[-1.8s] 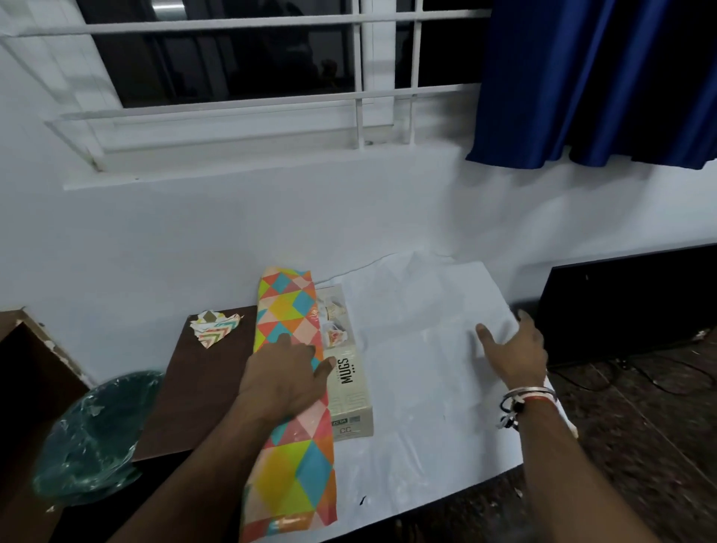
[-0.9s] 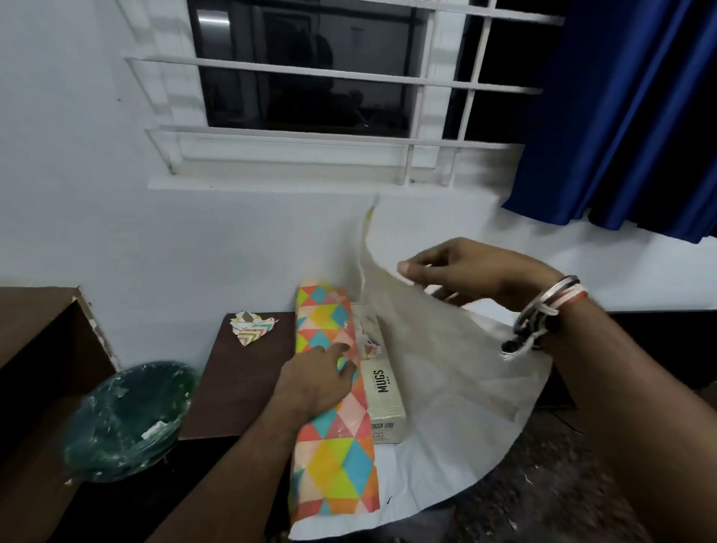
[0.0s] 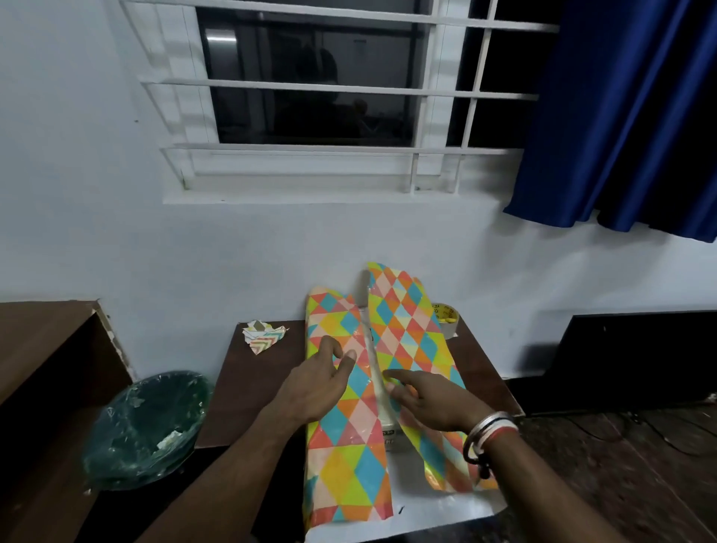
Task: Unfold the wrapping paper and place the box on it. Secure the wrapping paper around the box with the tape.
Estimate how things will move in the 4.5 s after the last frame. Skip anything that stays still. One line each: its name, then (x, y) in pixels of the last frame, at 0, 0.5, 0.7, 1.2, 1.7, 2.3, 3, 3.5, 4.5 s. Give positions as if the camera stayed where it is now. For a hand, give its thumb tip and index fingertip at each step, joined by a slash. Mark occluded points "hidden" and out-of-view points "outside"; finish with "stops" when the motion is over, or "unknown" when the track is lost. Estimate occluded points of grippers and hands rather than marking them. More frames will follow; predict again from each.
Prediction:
colorful diamond-pattern wrapping paper: (387, 397) (396, 396) (397, 393) (397, 393) (397, 393) (391, 393) (436, 419) (440, 402) (434, 397)
clear tape roll with yellow core: (445, 320) (456, 317) (457, 317) (453, 322) (455, 316) (417, 285) (387, 332) (410, 343) (417, 345)
small yellow-handled scissors: (445, 317) (454, 313) (456, 316) (452, 319) (457, 307) (412, 278) (388, 337) (410, 360) (317, 337)
left hand: (355, 352)/(343, 360) (455, 322)/(457, 310) (456, 325)/(459, 308) (443, 329)/(447, 313) (453, 313)/(459, 304) (414, 284)/(418, 271) (393, 344)/(398, 328) (410, 360)/(419, 354) (320, 337)/(314, 335)
right hand: (389, 385)/(387, 372) (402, 382)/(393, 377) (451, 361)/(443, 362) (455, 352)/(461, 333) (452, 348)/(459, 331) (381, 385)/(391, 347) (480, 376)/(487, 352) (450, 339)/(447, 340) (429, 350)/(409, 358)

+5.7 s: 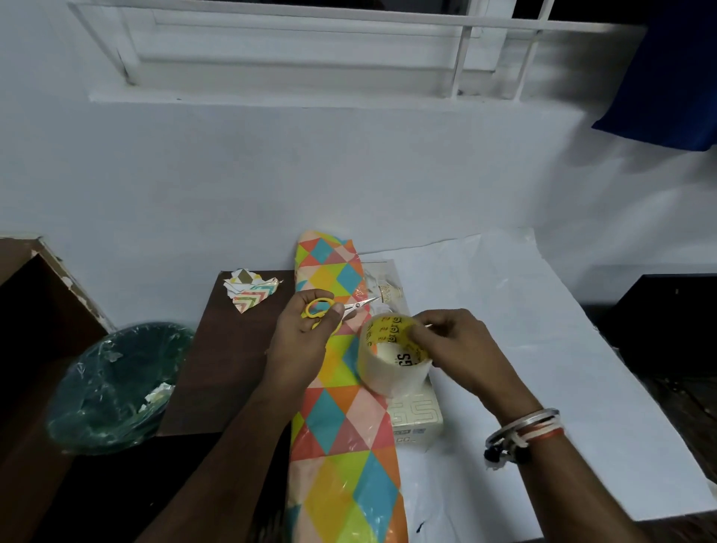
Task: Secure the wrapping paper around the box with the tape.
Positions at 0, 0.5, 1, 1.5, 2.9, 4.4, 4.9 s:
clear tape roll with yellow core: (394, 355) (390, 355) (388, 354) (381, 336) (423, 371) (376, 324) (377, 311)
small yellow-handled scissors: (336, 308) (364, 289) (392, 310) (392, 304) stops
left hand: (344, 302)/(334, 297) (368, 290)/(365, 282) (412, 388)/(391, 341) (396, 366)/(381, 356) (371, 402)/(385, 329) (416, 364)/(379, 284) (380, 310)/(369, 315)
right hand: (412, 327)/(402, 337) (393, 283)/(380, 294) (417, 304)/(413, 301) (413, 315)/(413, 299) (426, 411)/(425, 402) (394, 334)/(390, 317) (418, 308)/(413, 305)

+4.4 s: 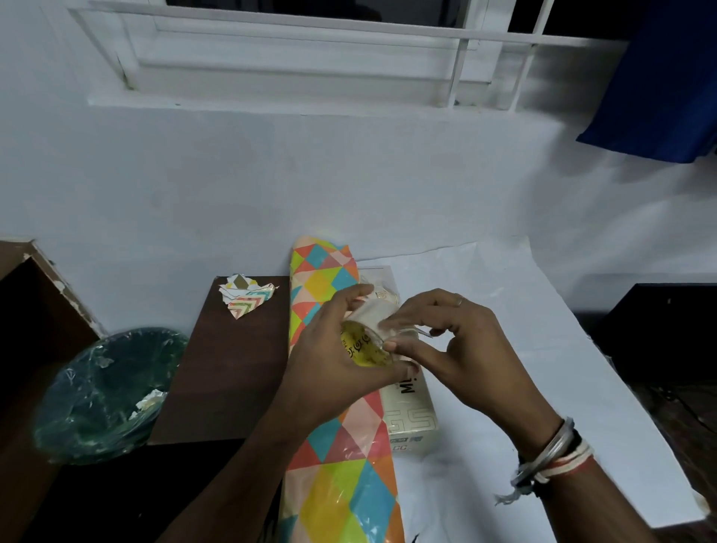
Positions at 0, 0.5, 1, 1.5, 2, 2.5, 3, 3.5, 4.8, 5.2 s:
clear tape roll with yellow core: (372, 331) (373, 318) (376, 305) (373, 300) (368, 300) (395, 373) (373, 340) (367, 330) (385, 374) (384, 396)
left hand: (412, 372)/(375, 291) (376, 317)/(365, 322) (387, 323)/(371, 323) (391, 324)/(374, 324) (398, 327)/(384, 309) (383, 307)/(382, 330) (372, 300)/(360, 336) (361, 288)/(348, 328) (402, 339)/(400, 330) (408, 351)/(399, 338)
right hand: (390, 341)/(386, 324) (414, 315)/(409, 312) (411, 303)/(413, 304) (419, 305)/(450, 284) (405, 307)/(436, 279) (416, 322)/(425, 282) (407, 323)/(420, 268) (403, 305)/(403, 256) (424, 283)/(423, 291) (426, 275)/(428, 285)

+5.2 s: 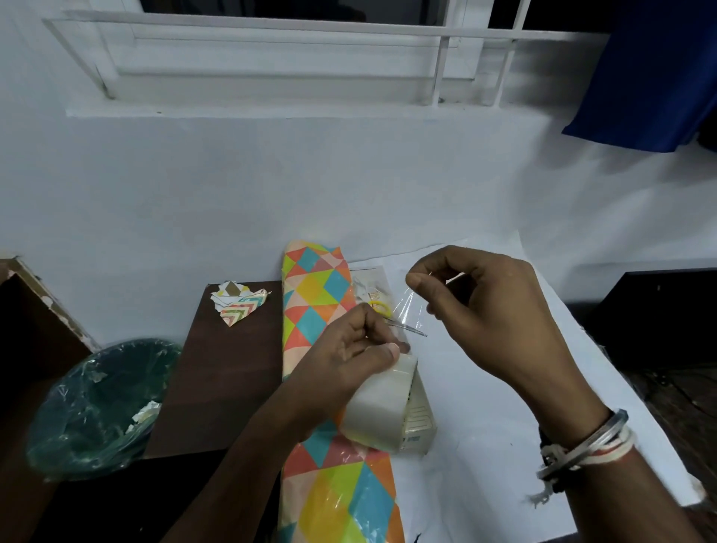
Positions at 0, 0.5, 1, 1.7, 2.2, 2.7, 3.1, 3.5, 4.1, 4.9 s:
clear tape roll with yellow core: (378, 399) (372, 421) (336, 420) (327, 405) (339, 413) (345, 417) (348, 431) (350, 441) (351, 446) (342, 433)
small yellow-handled scissors: (392, 318) (392, 318) (381, 318) (402, 321) (396, 363) (413, 360) (443, 404) (450, 409) (444, 400) (431, 405)
left hand: (400, 352)/(392, 338) (392, 366)/(370, 258) (360, 358)/(336, 264) (338, 336)/(322, 260) (358, 348)/(349, 271) (372, 352)/(380, 302) (386, 367)/(394, 309) (392, 380)/(407, 323) (395, 388)/(416, 331) (384, 369)/(384, 285)
right hand: (414, 275)/(417, 285) (399, 296)/(401, 300) (395, 327)/(403, 323) (408, 289)/(396, 302) (399, 366)/(395, 342) (414, 374)/(418, 360) (438, 427)/(436, 424) (439, 428)/(441, 430) (435, 419)/(440, 426) (417, 403)/(425, 374)

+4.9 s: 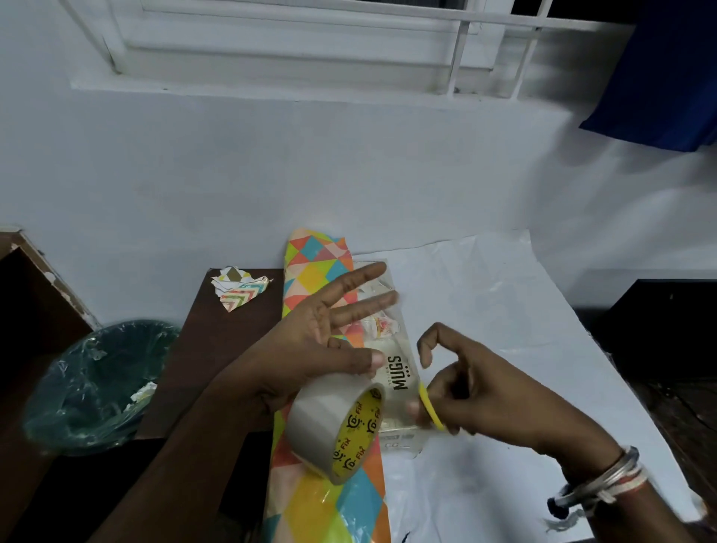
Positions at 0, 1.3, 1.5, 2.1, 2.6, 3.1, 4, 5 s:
clear tape roll with yellow core: (335, 427) (327, 356) (342, 347) (346, 353) (348, 354) (348, 354) (348, 410) (347, 436)
small yellow-handled scissors: (428, 403) (402, 380) stops
piece of clear tape: (383, 305) (392, 266) (377, 263) (353, 265) (353, 274) (356, 270) hidden hidden
left hand: (381, 363)/(386, 278) (337, 295)/(315, 241) (345, 293)/(318, 258) (349, 299)/(308, 262) (351, 302)/(310, 262) (354, 303)/(312, 257) (401, 371)/(354, 236) (385, 377)/(340, 270)
right hand: (414, 400)/(424, 372) (405, 269)/(403, 263) (387, 273)/(385, 268) (358, 263)/(364, 267) (350, 268)/(378, 270) (361, 260)/(393, 265) (377, 318)/(375, 327) (381, 304)/(395, 287)

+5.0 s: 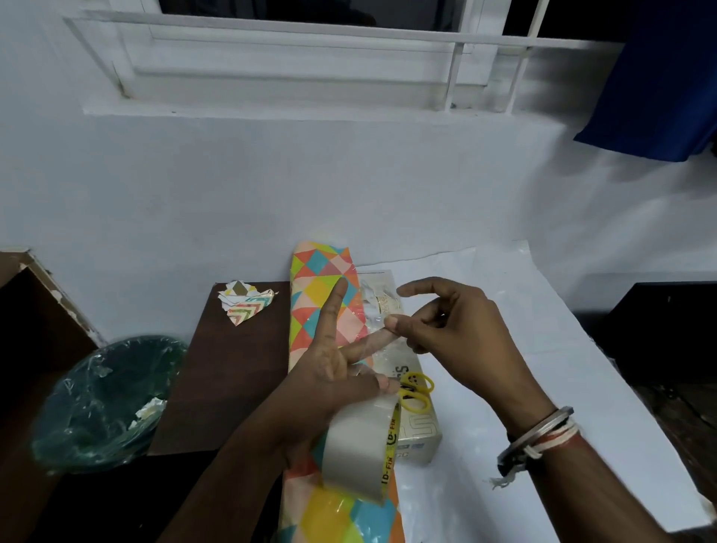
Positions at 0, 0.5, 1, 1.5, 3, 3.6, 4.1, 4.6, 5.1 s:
clear tape roll with yellow core: (361, 446) (352, 416) (345, 425) (346, 445) (337, 445) (325, 432) (318, 414) (323, 416) (339, 428)
small yellow-handled scissors: (410, 391) (408, 391) (450, 383) (445, 406) (425, 405) (399, 379) stops
piece of clear tape: hidden hidden hidden hidden (389, 325) (383, 302) (406, 272) (368, 326) (365, 335)
left hand: (396, 386)/(349, 282) (377, 353)/(363, 273) (384, 361)/(379, 282) (393, 388)/(399, 307) (375, 379)/(380, 291) (363, 368)/(362, 268) (356, 354)/(332, 252) (343, 355)/(330, 277) (362, 364)/(348, 292)
right hand: (389, 314)/(402, 298) (407, 390)/(399, 366) (432, 398)/(435, 408) (433, 418)/(438, 435) (420, 425)/(414, 398) (392, 310)/(391, 299) (405, 279)/(431, 249) (372, 324)/(400, 294) (368, 334)/(395, 299)

